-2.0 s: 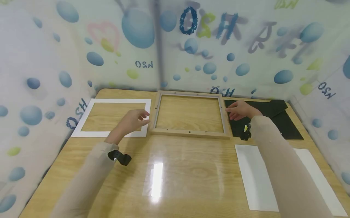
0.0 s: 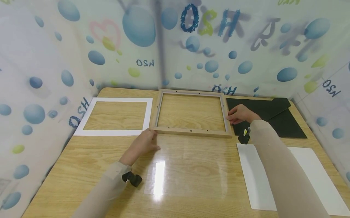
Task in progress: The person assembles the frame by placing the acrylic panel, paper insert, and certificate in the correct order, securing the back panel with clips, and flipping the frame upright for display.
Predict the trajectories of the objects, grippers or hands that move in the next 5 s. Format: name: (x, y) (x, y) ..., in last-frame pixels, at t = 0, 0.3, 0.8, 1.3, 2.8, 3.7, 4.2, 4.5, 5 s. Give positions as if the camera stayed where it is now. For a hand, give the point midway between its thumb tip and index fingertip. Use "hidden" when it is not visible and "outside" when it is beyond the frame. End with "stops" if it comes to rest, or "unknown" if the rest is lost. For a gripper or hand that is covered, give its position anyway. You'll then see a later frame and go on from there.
clear acrylic panel: (188, 163) (188, 163) (188, 164) (188, 163) (187, 159) (180, 142) (176, 127) (172, 121) (173, 113)
left hand: (155, 142) (154, 142) (154, 141) (154, 140) (150, 140) (143, 122) (139, 110) (136, 104) (136, 96)

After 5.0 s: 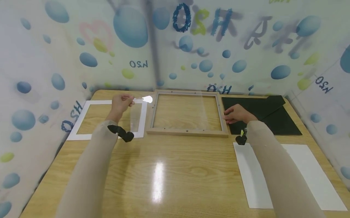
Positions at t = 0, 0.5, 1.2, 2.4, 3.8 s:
clear acrylic panel: (168, 114) (174, 112) (184, 112) (187, 112) (187, 112)
left hand: (130, 98) (138, 94) (149, 92) (153, 92) (152, 93)

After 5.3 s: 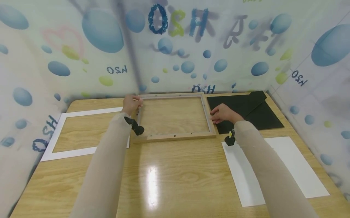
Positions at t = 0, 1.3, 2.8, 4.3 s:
left hand: (138, 100) (139, 103) (120, 105) unknown

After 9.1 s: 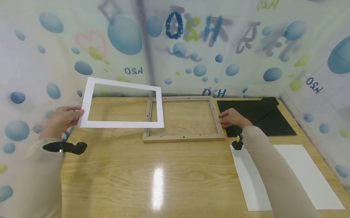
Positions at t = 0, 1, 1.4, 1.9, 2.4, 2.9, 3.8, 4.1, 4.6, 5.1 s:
white paper mat border: hidden (151, 110) (159, 111) (167, 112) (174, 112) (179, 113) (182, 114) stops

